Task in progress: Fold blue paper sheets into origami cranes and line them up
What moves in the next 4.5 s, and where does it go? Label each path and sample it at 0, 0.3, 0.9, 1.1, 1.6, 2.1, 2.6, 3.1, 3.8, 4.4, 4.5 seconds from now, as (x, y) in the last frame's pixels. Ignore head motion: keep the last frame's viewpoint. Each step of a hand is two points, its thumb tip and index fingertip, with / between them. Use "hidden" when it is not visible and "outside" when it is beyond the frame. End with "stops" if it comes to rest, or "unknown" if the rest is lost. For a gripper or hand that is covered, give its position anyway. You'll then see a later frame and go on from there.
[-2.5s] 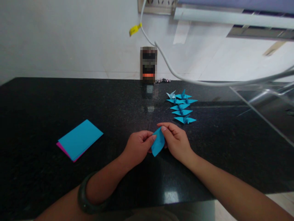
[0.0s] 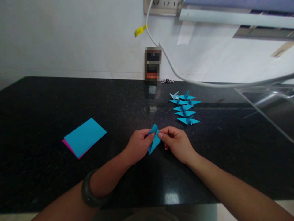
left hand: (158, 133)/(158, 141) (157, 133)/(158, 141) (161, 136)/(158, 135) (160, 138)/(160, 138) (160, 139)/(161, 139) (158, 138)/(161, 136) (157, 138)/(161, 136) (158, 139)/(161, 135) (158, 138)/(160, 135) (151, 126)/(157, 132) (155, 129)/(158, 132)
right hand: (157, 134)/(158, 135) (156, 137)/(158, 137) (158, 137)/(160, 137) (157, 136)/(158, 136) (157, 135)/(158, 135) (157, 134)/(158, 136) (158, 134)/(159, 138) (158, 133)/(159, 137) (165, 123)/(162, 134) (160, 132)/(160, 133) (159, 133)/(160, 134)

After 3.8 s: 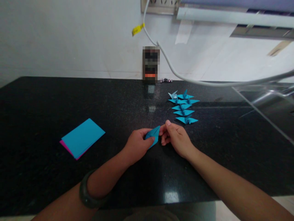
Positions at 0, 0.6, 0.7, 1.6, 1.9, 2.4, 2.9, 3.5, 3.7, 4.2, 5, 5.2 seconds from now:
partly folded blue origami paper: (154, 135) (155, 134) (155, 135) (157, 139) (155, 137) (155, 139) stops
left hand: (156, 138)/(159, 134) (150, 126)/(156, 131) (153, 128)/(157, 132) (159, 133)/(161, 135) (155, 128)/(159, 129) (157, 132)/(160, 132) (157, 132)/(159, 135) (157, 133)/(159, 136) stops
right hand: (163, 122)/(160, 133) (158, 131)/(158, 132) (157, 132)/(158, 133) (157, 134)/(162, 137) (158, 130)/(158, 133) (158, 129)/(159, 134) (157, 130)/(158, 132) (156, 132)/(158, 133) (155, 133)/(158, 133) (157, 131)/(158, 134) (164, 123)/(161, 130) (160, 130)/(161, 128)

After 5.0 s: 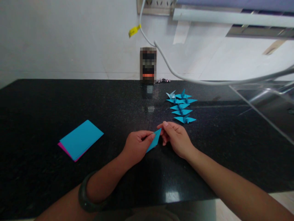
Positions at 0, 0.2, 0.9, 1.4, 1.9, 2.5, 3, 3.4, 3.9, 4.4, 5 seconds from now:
partly folded blue origami paper: (155, 140) (155, 141) (156, 139) (156, 141) (156, 142) (156, 142) (152, 131) (155, 141) (154, 139) (155, 139) (154, 144)
left hand: (155, 135)/(158, 137) (155, 135)/(158, 139) (154, 138)/(158, 140) (154, 138)/(157, 140) (156, 138)/(157, 142) (156, 139)/(158, 142) (154, 136)/(148, 123) (156, 135)/(156, 137) (155, 134)/(155, 134) (155, 134)/(155, 134) (155, 134)/(151, 136)
right hand: (162, 124)/(159, 130) (159, 130)/(159, 128) (161, 126)/(164, 136) (160, 130)/(165, 139) (161, 131)/(165, 138) (162, 127)/(163, 138) (160, 129)/(164, 132) (156, 133)/(161, 137) (154, 133)/(157, 138) (155, 133)/(156, 138) (154, 137)/(158, 144)

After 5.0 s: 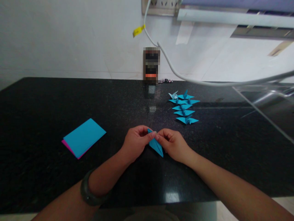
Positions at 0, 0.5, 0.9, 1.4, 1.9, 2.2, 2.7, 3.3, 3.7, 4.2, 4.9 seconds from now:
partly folded blue origami paper: (156, 144) (157, 142) (158, 148) (157, 147) (158, 147) (158, 147) (157, 148) (158, 149) (158, 148) (157, 144) (157, 130)
left hand: (157, 134)/(153, 135) (157, 133)/(156, 129) (157, 139)/(158, 128) (157, 138)/(156, 128) (158, 139)/(157, 129) (158, 139)/(157, 130) (158, 139)/(157, 130) (159, 139)/(157, 129) (159, 140)/(156, 129) (159, 136)/(157, 139) (159, 135)/(156, 140)
right hand: (156, 136)/(160, 143) (158, 135)/(160, 142) (155, 137)/(157, 137) (158, 135)/(157, 138) (159, 136)/(156, 139) (159, 136)/(157, 140) (159, 135)/(158, 140) (155, 137)/(159, 138) (161, 126)/(160, 138) (153, 140)/(160, 145) (154, 139)/(159, 142)

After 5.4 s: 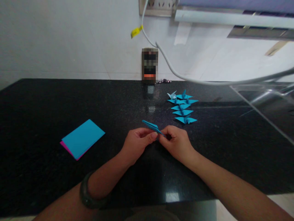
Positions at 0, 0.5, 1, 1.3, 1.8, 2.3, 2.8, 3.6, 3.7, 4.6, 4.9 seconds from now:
partly folded blue origami paper: (153, 127) (149, 127) (157, 136) (155, 136) (156, 136) (157, 132) (155, 128) (156, 127) (156, 127) (157, 128) (155, 126)
left hand: (159, 133)/(156, 136) (152, 127)/(155, 129) (161, 145)/(162, 147) (159, 144)/(161, 144) (159, 144)/(160, 141) (161, 137)/(162, 134) (156, 133)/(158, 130) (157, 132)/(160, 129) (157, 132)/(160, 129) (154, 128)/(158, 128) (152, 126)/(157, 125)
right hand: (160, 135)/(162, 139) (160, 136)/(155, 136) (158, 139)/(156, 129) (157, 140)/(156, 129) (160, 138)/(155, 129) (164, 130)/(157, 125) (163, 128)/(157, 122) (164, 126)/(159, 124) (163, 126)/(159, 125) (165, 125)/(161, 125) (163, 127)/(159, 123)

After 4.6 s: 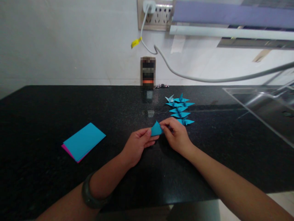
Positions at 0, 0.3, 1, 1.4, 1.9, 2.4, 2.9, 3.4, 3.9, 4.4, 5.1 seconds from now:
partly folded blue origami paper: (156, 130) (153, 127) (153, 128) (154, 131) (151, 137) (152, 138) (153, 138) (152, 139) (145, 131) (148, 134) (149, 135)
left hand: (153, 130)/(157, 129) (151, 128)/(156, 127) (156, 131)/(156, 127) (156, 136)/(156, 129) (154, 132)/(154, 129) (153, 133)/(156, 129) (153, 134)/(153, 126) (153, 135)/(154, 132) (151, 129)/(150, 129) (155, 134)/(153, 133) (155, 134)/(154, 133)
right hand: (163, 126)/(159, 127) (162, 128)/(158, 124) (161, 131)/(158, 132) (163, 133)/(156, 133) (157, 139)/(154, 142) (153, 136)/(155, 131) (154, 137)/(153, 134) (155, 137)/(154, 126) (156, 136)/(157, 133) (152, 137)/(157, 134) (155, 134)/(156, 133)

